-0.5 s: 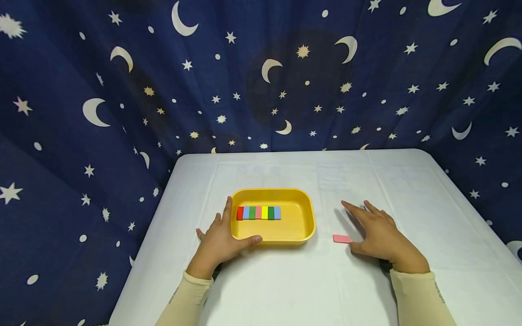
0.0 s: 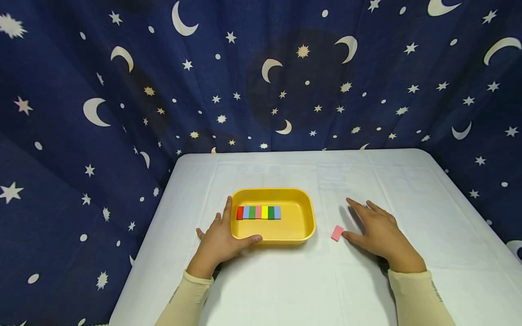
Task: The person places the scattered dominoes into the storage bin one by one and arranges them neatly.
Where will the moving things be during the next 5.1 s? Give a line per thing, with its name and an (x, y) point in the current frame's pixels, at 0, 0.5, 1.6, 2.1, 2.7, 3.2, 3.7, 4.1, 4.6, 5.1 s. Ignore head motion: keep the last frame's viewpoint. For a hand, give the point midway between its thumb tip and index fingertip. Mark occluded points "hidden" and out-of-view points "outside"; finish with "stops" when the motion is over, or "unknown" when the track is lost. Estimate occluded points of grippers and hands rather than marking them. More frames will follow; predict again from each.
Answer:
pink domino: (337, 233) (336, 233) (336, 232) (336, 232) (337, 232) (336, 228) (322, 208) (306, 192) (278, 188) (267, 196)
right hand: (355, 217) (349, 219) (342, 227) (343, 227) (343, 227) (341, 225) (327, 204) (312, 191) (285, 189) (274, 196)

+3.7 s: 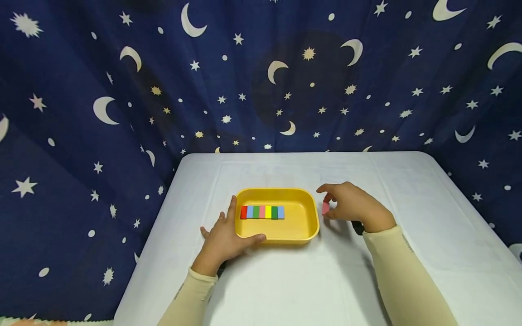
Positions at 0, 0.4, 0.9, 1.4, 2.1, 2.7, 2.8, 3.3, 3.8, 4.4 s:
pink domino: (325, 208) (310, 192) (283, 188) (272, 196) (273, 209) (285, 209) stops
right hand: (331, 205) (316, 191) (289, 189) (278, 196) (278, 206) (290, 205) stops

